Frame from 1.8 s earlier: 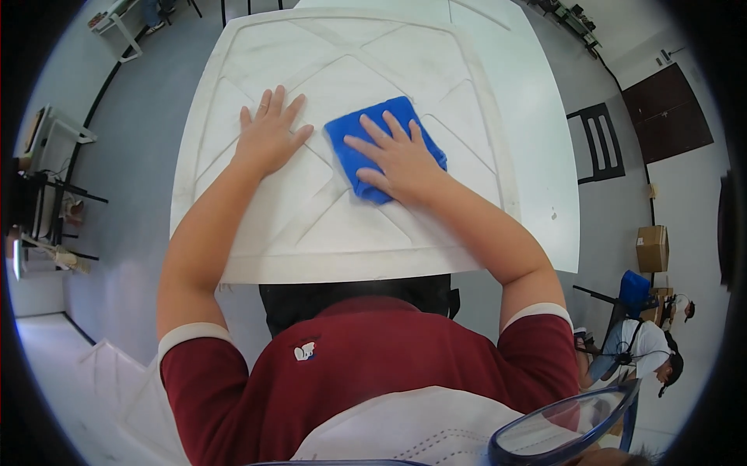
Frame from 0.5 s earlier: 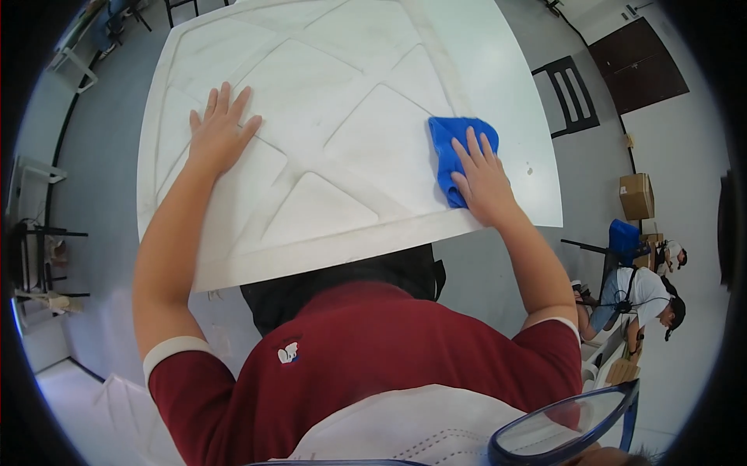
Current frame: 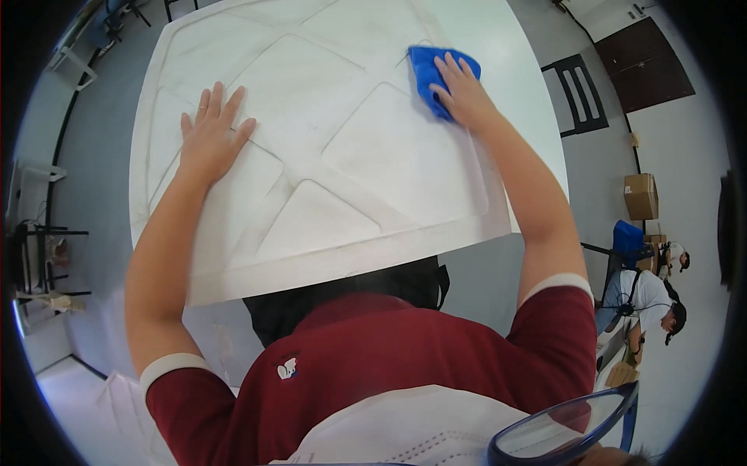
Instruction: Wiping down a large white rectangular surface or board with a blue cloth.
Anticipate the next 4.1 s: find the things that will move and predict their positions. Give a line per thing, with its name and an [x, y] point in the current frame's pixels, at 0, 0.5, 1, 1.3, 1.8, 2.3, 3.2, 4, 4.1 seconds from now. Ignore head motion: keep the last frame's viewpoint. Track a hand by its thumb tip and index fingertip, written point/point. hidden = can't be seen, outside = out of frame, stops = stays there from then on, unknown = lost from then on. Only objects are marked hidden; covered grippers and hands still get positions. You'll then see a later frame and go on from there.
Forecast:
blue cloth: [442, 79] [450, 84] [482, 177] [477, 180] [427, 198] [369, 195] [265, 235] [164, 241] [163, 234]
left hand: [245, 119]/[236, 87] [245, 118]/[235, 87] [53, 218]/[46, 198] [95, 314]/[97, 311] [257, 288]/[264, 270] [260, 276]/[266, 265] [280, 290]/[271, 248] [284, 285]/[294, 275] [282, 284]/[293, 274]
right hand: [434, 87]/[439, 60] [456, 82]/[448, 63] [495, 186]/[482, 164] [474, 187]/[463, 171] [409, 232]/[400, 183] [355, 213]/[337, 176] [258, 264]/[226, 234] [165, 284]/[133, 269] [161, 278]/[130, 262]

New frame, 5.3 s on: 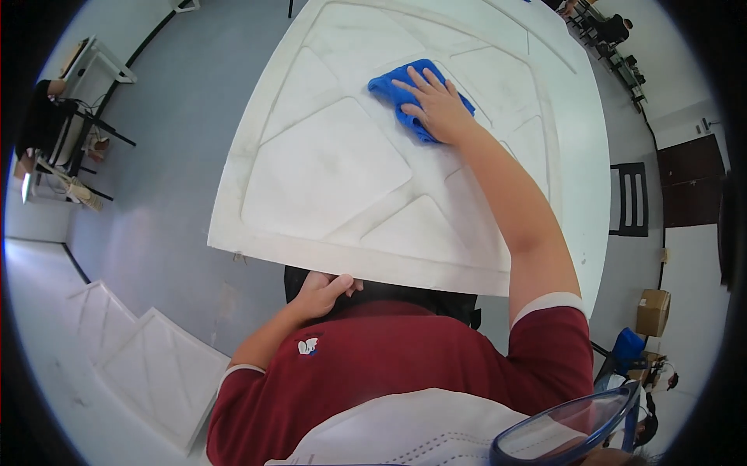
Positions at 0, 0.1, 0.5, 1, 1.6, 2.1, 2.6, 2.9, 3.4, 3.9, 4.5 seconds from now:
blue cloth: [420, 99] [433, 95] [473, 83] [464, 89] [351, 131] [397, 146] [437, 157] [440, 155] [501, 130] [450, 173] [360, 143]
left hand: [350, 274]/[357, 280] [349, 275]/[356, 280] [349, 275]/[357, 279] [348, 276]/[357, 272] [340, 270]/[353, 269] [339, 270]/[347, 260] [340, 277]/[352, 275] [339, 280]/[350, 279] [338, 272]/[350, 268] [344, 270]/[359, 268] [354, 274]/[369, 273]

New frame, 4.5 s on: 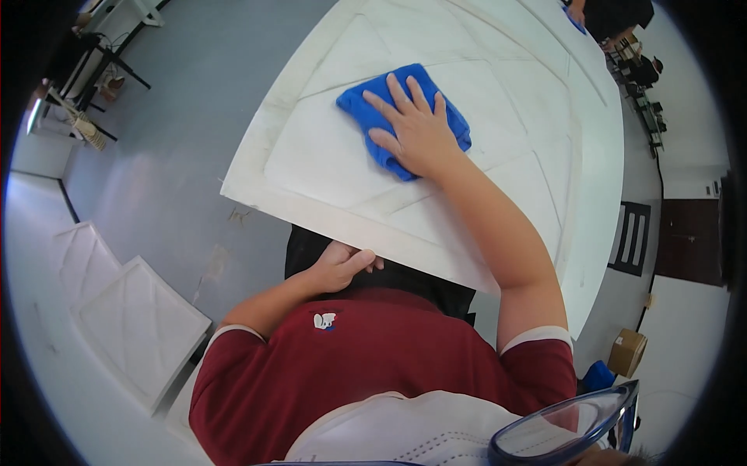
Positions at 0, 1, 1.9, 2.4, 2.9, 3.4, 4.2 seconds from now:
blue cloth: [403, 120] [329, 147] [351, 85] [342, 34] [348, 18] [348, 18] [298, 17]
left hand: [371, 251]/[384, 253] [337, 289]/[362, 262] [378, 103]/[385, 70] [366, 38]/[355, 13] [366, 16]/outside [365, 13]/outside outside/[309, 15]
right hand: [373, 135]/[370, 95] [318, 146]/[341, 87] [551, 261]/[569, 249] [549, 264]/[567, 254] unknown

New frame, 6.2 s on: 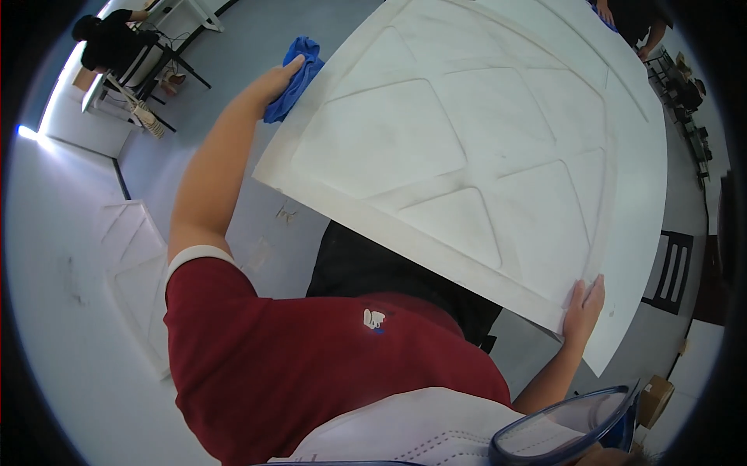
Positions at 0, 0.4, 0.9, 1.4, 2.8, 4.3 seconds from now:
blue cloth: [294, 78] [301, 111] [264, 126] [277, 157] [366, 128] [487, 79]
left hand: [304, 55]/[311, 77] [316, 97]/[312, 96] [270, 101]/[282, 118] [283, 142]/[278, 130] [389, 146]/[404, 113] [515, 88]/[508, 63]

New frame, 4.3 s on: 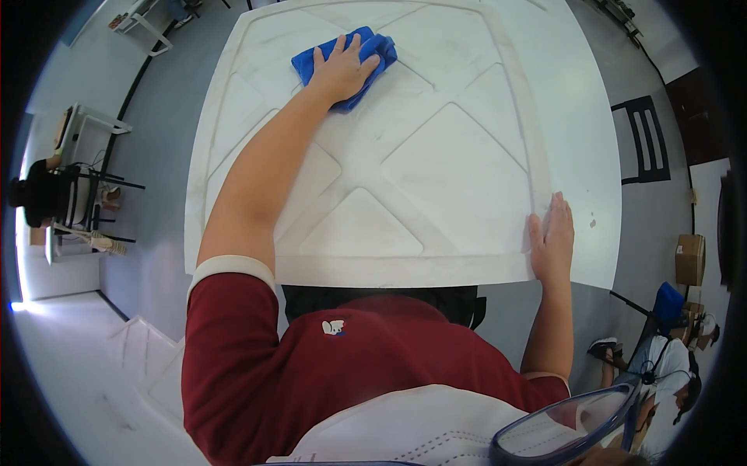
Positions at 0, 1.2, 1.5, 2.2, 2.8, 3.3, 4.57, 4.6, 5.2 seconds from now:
blue cloth: [345, 66] [332, 140] [339, 122] [351, 57] [430, 93] [432, 72] [501, 204] [501, 205] [472, 170]
left hand: [375, 58]/[359, 37] [348, 161]/[369, 130] [361, 136]/[377, 103] [386, 57]/[371, 31] [465, 106]/[469, 79] [466, 82]/[462, 53] [525, 237]/[546, 203] [524, 239]/[546, 205] [501, 196]/[513, 157]
right hand: [535, 217]/[556, 196] [536, 212]/[557, 193] [536, 218]/[558, 197] [535, 222]/[557, 200] [534, 218]/[556, 197] [532, 218]/[556, 198] [567, 206]/[566, 186] [567, 206]/[566, 186] [556, 203]/[561, 185]

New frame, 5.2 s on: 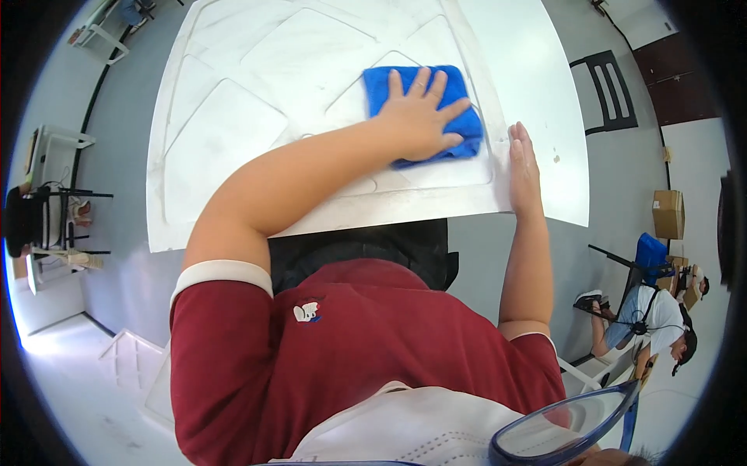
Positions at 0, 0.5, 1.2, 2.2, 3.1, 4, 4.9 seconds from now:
blue cloth: [423, 114] [377, 119] [308, 131] [262, 139] [213, 153] hidden [184, 105]
right hand: [514, 139]/[519, 124] [512, 146]/[518, 126] [506, 147]/[516, 127] [501, 153]/[519, 127] [505, 154]/[520, 129] stops

